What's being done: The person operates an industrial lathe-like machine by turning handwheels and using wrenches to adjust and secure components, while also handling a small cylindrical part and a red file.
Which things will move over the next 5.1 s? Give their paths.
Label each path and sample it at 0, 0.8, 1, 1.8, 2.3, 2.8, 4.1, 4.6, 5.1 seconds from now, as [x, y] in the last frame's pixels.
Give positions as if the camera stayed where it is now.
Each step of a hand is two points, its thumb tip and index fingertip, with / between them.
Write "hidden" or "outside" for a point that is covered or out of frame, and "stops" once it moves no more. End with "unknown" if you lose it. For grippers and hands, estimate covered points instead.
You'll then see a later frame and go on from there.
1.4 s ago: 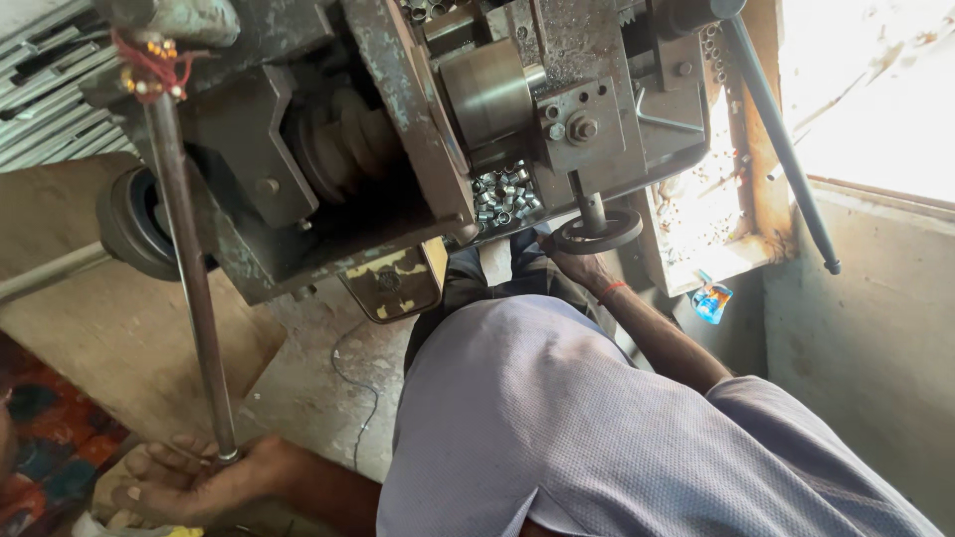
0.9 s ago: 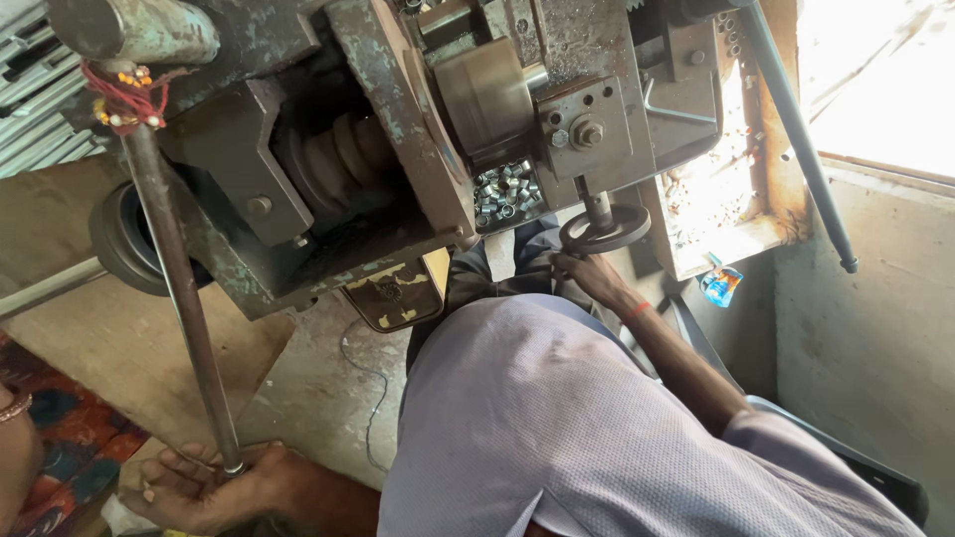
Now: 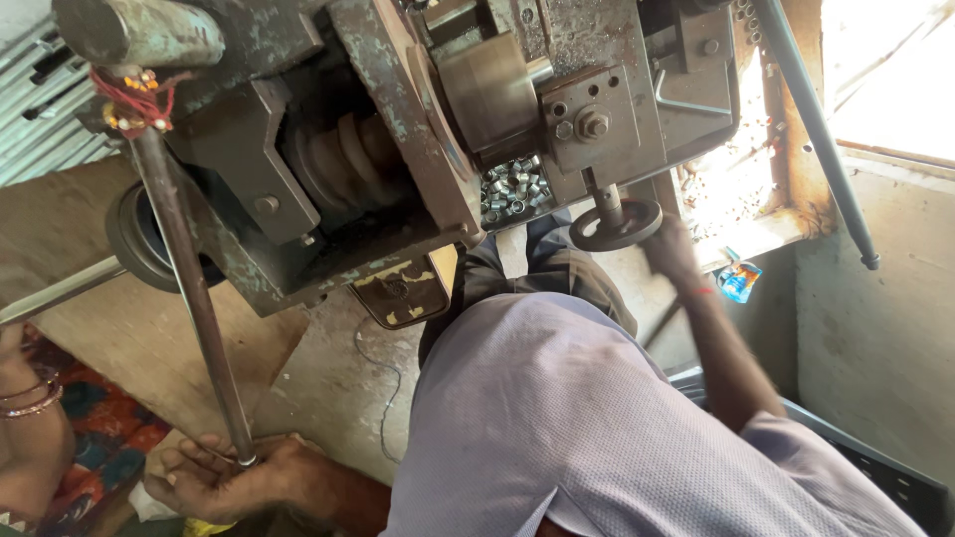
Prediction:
left hand: [171, 476]/[149, 465] [174, 477]/[143, 472] [173, 478]/[145, 477] [173, 476]/[156, 463] [174, 466]/[159, 467] [188, 471]/[172, 458] [171, 475]/[144, 463] [174, 476]/[140, 468] [176, 475]/[138, 471]
right hand: [635, 226]/[628, 218] [658, 238]/[607, 263] [666, 236]/[614, 260] [691, 228]/[630, 241] [572, 237]/[579, 228] [600, 230]/[604, 218] [581, 254]/[577, 254] [675, 230]/[628, 255] [690, 220]/[646, 250]

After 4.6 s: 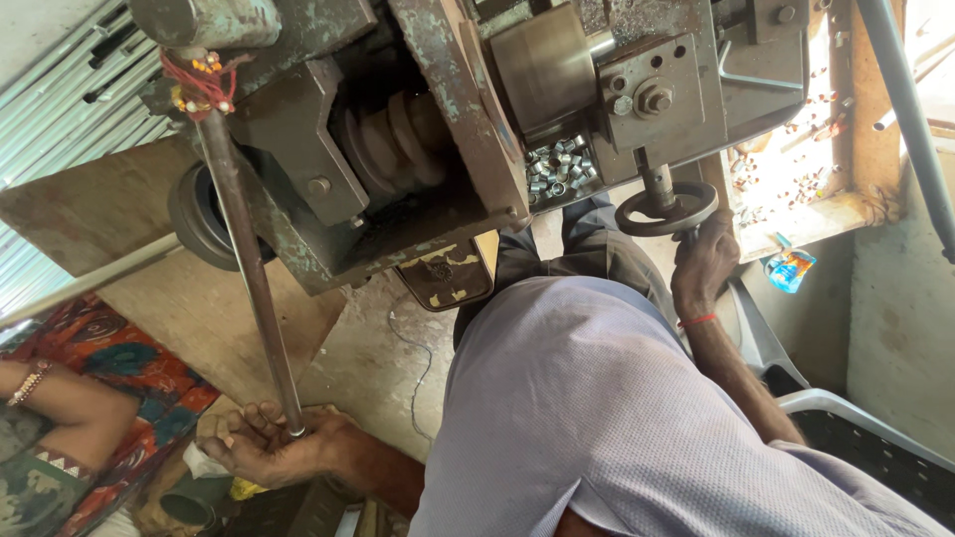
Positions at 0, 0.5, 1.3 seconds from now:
left hand: [232, 443]/[201, 433] [234, 441]/[200, 436] [240, 462]/[222, 433]
right hand: [733, 213]/[677, 239] [751, 203]/[697, 234] [636, 226]/[638, 212]

